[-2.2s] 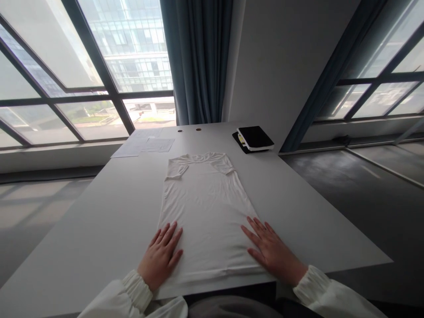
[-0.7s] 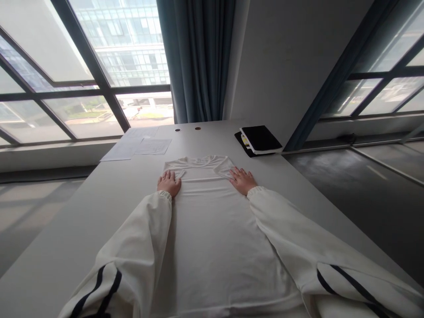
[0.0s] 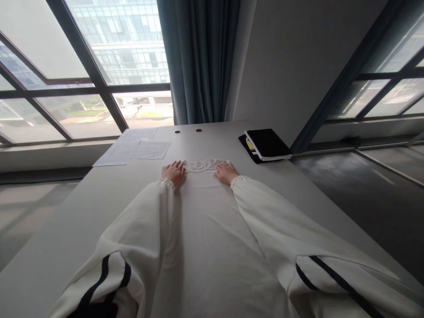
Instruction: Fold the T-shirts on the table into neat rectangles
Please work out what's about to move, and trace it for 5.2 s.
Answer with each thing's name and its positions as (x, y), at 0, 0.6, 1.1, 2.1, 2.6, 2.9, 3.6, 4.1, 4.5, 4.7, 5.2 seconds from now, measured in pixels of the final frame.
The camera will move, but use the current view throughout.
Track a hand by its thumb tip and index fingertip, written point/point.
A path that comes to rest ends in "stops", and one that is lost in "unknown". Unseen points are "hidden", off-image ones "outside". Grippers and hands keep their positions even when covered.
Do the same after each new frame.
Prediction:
left hand: (183, 168)/(183, 163) (181, 169)/(178, 162) (167, 185)/(166, 178) (174, 203)/(180, 193) (173, 199)/(178, 190) (178, 194)/(175, 191) (174, 189)/(174, 190) (174, 193)/(176, 192) (173, 195)/(178, 195) (171, 197)/(179, 194) (170, 192)/(175, 188)

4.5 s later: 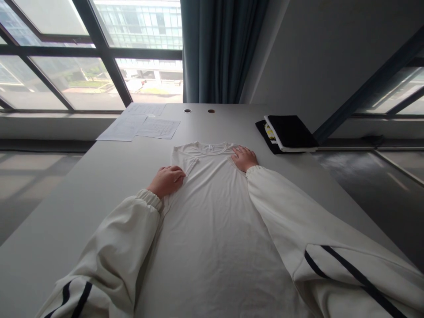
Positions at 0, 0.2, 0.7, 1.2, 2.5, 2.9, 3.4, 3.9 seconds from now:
white T-shirt: (210, 217) (210, 217) (210, 217) (210, 217) (201, 219) stops

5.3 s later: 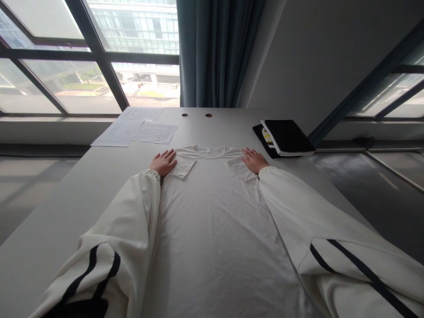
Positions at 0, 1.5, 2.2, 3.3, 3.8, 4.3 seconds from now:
white T-shirt: (211, 221) (211, 221) (211, 220) (215, 226) (217, 232) (216, 237)
left hand: (176, 161)/(176, 152) (172, 159)/(171, 151) (166, 188)/(167, 176) (164, 264)/(173, 240) (148, 296)/(158, 261) (139, 305)/(150, 272)
right hand: (243, 158)/(242, 151) (251, 158)/(249, 154) (255, 182)/(251, 175) (277, 257)/(262, 236) (289, 282)/(274, 254) outside/(280, 277)

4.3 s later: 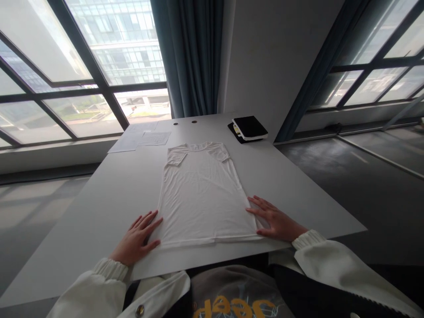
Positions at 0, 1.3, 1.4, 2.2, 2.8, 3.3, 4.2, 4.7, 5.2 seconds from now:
left hand: (157, 238)/(162, 219) (150, 244)/(146, 246) (152, 245)/(149, 243) (153, 246)/(154, 247) (148, 248)/(146, 252) (143, 240)/(142, 242) (145, 233)/(145, 234) (145, 233)/(144, 234) (146, 237)/(145, 240)
right hand: (255, 232)/(246, 210) (266, 231)/(267, 232) (266, 233)/(265, 233) (272, 230)/(273, 233) (268, 233)/(273, 238) (268, 224)/(271, 223) (259, 204)/(265, 207) (258, 205)/(263, 204) (263, 222)/(263, 227)

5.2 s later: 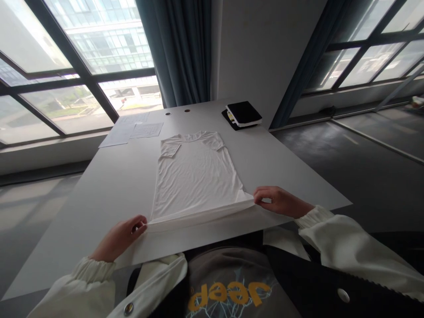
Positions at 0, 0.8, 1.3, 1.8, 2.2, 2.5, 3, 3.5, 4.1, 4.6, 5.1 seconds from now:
white T-shirt: (197, 179) (197, 183) (197, 188) (201, 189) (202, 186) (200, 181) (201, 176) (197, 174) stops
left hand: (144, 227)/(144, 229) (184, 216)/(189, 204) (187, 233)/(197, 218) (180, 170)/(175, 160) (178, 163)/(171, 157) (178, 158)/(172, 152) (179, 159)/(175, 152) (177, 205)/(180, 192) (175, 220)/(179, 215) (176, 222)/(172, 227) (199, 212)/(199, 196)
right hand: (256, 204)/(256, 208) (227, 206)/(221, 192) (230, 208)/(222, 193) (216, 163)/(217, 153) (215, 159)/(217, 150) (214, 153)/(215, 146) (215, 154)/(214, 146) (231, 188)/(225, 179) (233, 195)/(227, 182) (233, 192)/(228, 181) (234, 191)/(228, 181)

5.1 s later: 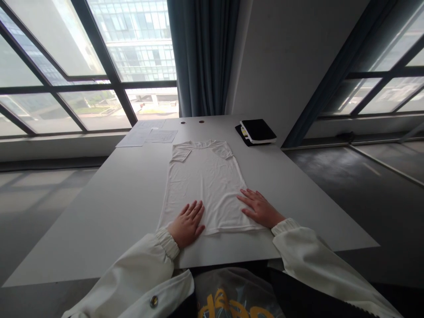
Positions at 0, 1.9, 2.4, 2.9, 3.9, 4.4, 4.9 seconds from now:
white T-shirt: (205, 185) (187, 189) (188, 188) (209, 185) (215, 190) (214, 189) (210, 185)
left hand: (204, 226)/(206, 208) (160, 228)/(162, 228) (161, 225)/(163, 225) (193, 222)/(194, 222) (219, 234)/(217, 226) (200, 228)/(200, 226) (194, 227)/(195, 225)

